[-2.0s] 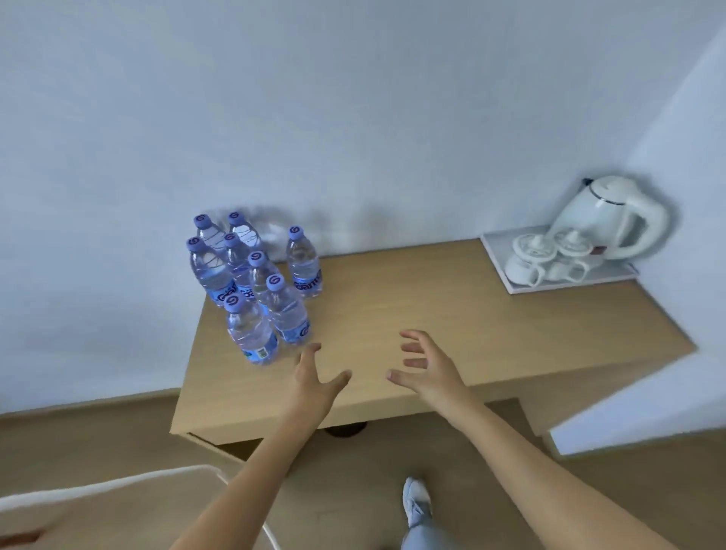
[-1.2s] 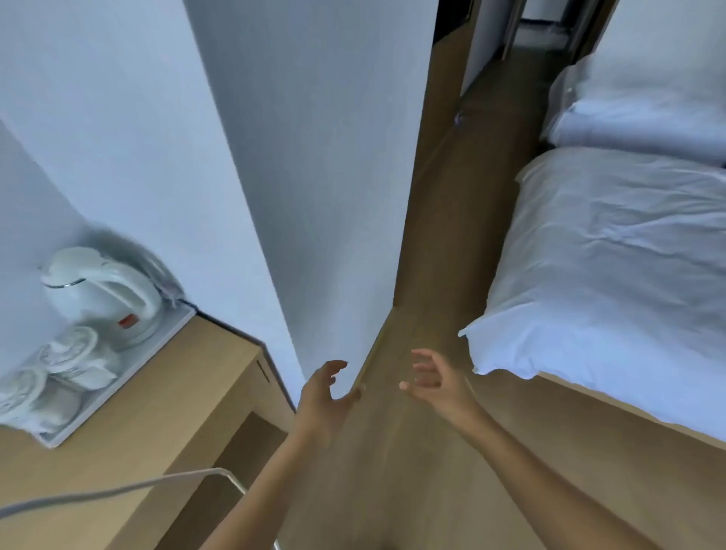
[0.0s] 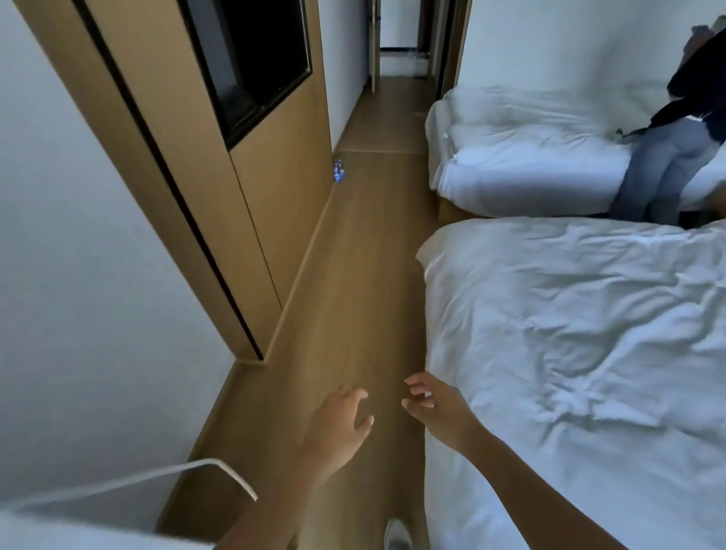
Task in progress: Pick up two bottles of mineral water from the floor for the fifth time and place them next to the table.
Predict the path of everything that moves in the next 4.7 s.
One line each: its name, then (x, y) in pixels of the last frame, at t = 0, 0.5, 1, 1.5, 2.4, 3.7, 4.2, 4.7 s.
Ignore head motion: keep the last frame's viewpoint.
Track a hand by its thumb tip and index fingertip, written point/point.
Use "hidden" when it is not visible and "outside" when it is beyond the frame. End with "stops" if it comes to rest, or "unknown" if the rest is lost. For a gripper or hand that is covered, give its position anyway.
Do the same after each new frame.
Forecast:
left hand: (373, 408)/(368, 387) (368, 241)/(364, 238) (368, 165)/(365, 165) (382, 121)/(378, 122) (374, 82)/(371, 83) (344, 100)/(340, 103) (343, 144)/(339, 147) (342, 168)/(334, 170)
right hand: (403, 400)/(403, 383) (394, 229)/(396, 226) (392, 157)/(392, 154) (400, 116)/(401, 116) (386, 82)/(385, 83) (341, 94)/(338, 96) (341, 137)/(338, 136) (344, 165)/(338, 167)

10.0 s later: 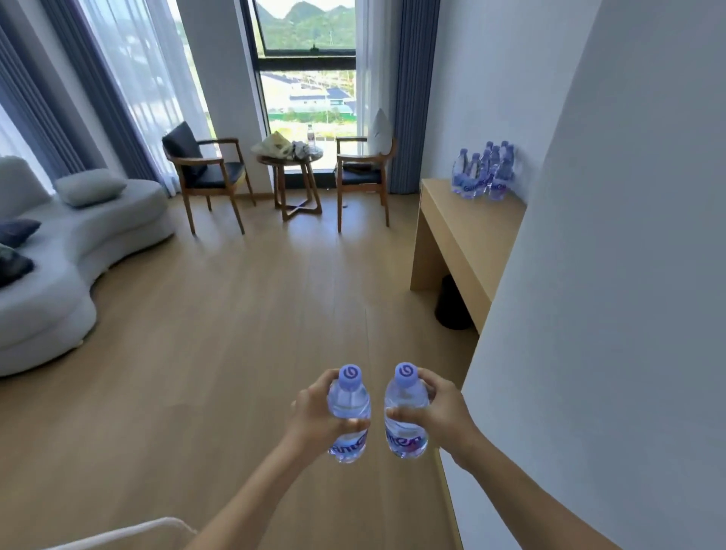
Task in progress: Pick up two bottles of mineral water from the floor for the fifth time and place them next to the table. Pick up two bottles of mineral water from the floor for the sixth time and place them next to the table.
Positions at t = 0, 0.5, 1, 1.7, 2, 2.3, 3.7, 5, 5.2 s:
clear water bottle with blue cap: (348, 414) (371, 232) (418, 169) (484, 151) (497, 150) (501, 147) (481, 148) hidden hidden
clear water bottle with blue cap: (406, 411) (403, 235) (439, 176) (502, 155) (513, 153) (517, 152) (494, 145) hidden hidden
left hand: (371, 424)/(354, 381) (382, 249)/(377, 231) (428, 190)/(427, 178) (488, 177)/(486, 170) (498, 178)/(497, 169) (507, 175)/(502, 166) (477, 199)/(486, 197) outside unknown
right hand: (388, 412)/(398, 377) (393, 242)/(404, 233) (435, 190)/(444, 186) (497, 174)/(510, 172) (509, 172)/(524, 173) (513, 169)/(527, 172) (482, 201)/(502, 212) outside unknown

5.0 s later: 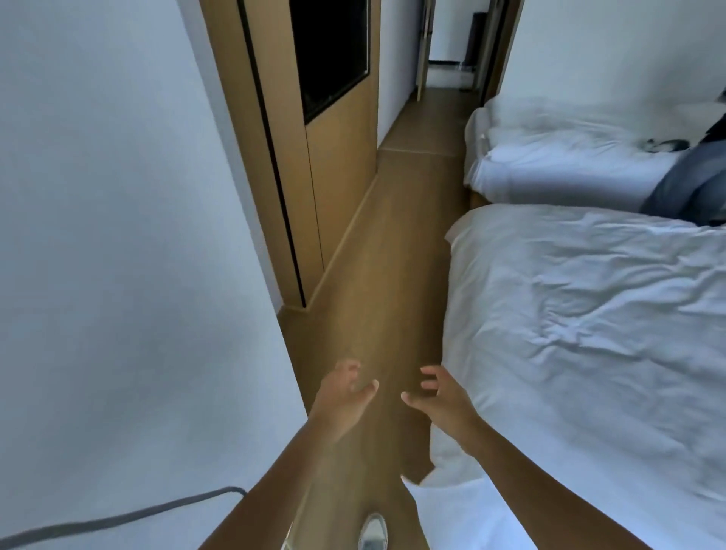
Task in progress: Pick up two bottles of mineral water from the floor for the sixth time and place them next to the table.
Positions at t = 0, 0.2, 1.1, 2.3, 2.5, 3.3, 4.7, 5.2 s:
clear water bottle with blue cap: hidden hidden hidden hidden hidden hidden (375, 145) (372, 164)
left hand: (378, 379)/(361, 363) (384, 290)/(372, 283) (404, 147)/(397, 147) (417, 86)/(413, 87) (414, 83)/(410, 85) (408, 77)/(404, 77) (378, 145)/(374, 146) (376, 164)/(369, 163)
right hand: (401, 392)/(418, 368) (413, 305)/(429, 294) (424, 150)/(431, 148) (430, 89)/(434, 90) (426, 86)/(430, 86) (420, 75)/(420, 76) (382, 138)/(378, 140) (379, 162)/(372, 162)

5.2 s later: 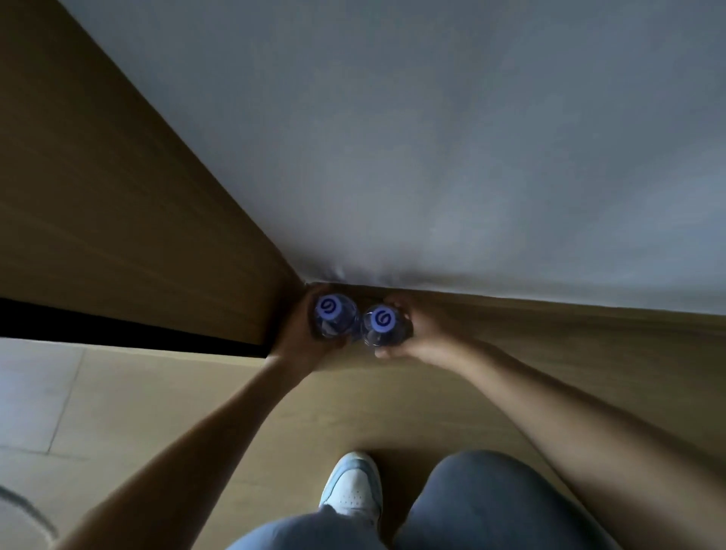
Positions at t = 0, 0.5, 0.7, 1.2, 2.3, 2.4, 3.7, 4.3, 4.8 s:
clear water bottle with blue cap: (335, 316) (339, 332) (341, 370) hidden hidden hidden hidden hidden hidden
clear water bottle with blue cap: (386, 325) (396, 335) (422, 366) hidden hidden hidden hidden hidden hidden
left hand: (347, 346)/(337, 295) (356, 364)/(342, 314) (366, 416)/(344, 338) unknown
right hand: (377, 362)/(379, 315) (381, 373)/(386, 328) (399, 423)/(411, 367) unknown

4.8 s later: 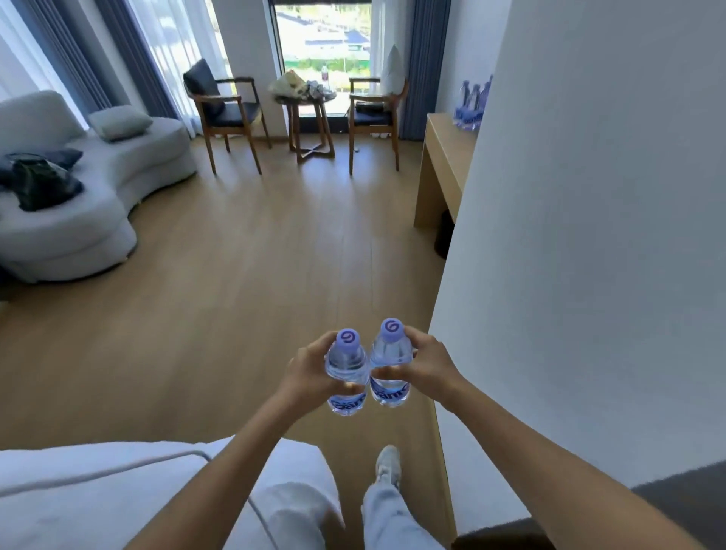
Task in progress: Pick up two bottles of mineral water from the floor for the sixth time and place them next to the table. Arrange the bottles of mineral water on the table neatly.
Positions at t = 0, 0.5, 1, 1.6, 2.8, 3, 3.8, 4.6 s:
clear water bottle with blue cap: (347, 372) (358, 216) (386, 143) (445, 108) (483, 106) stops
clear water bottle with blue cap: (390, 363) (384, 208) (405, 142) (460, 112) (495, 111) (495, 106) (519, 64) (529, 62)
left hand: (364, 387)/(355, 341) (366, 223)/(362, 203) (390, 147)/(392, 137) (447, 112)/(452, 103) (480, 113)/(489, 103) (479, 113)/(490, 101) (497, 72)/(519, 69) (509, 76)/(524, 77)
right hand: (372, 371)/(381, 336) (372, 208)/(378, 199) (397, 140)/(402, 136) (452, 112)/(461, 108) (486, 114)/(500, 105) (486, 111)/(501, 98) (524, 54)/(532, 54) (537, 46)/(547, 48)

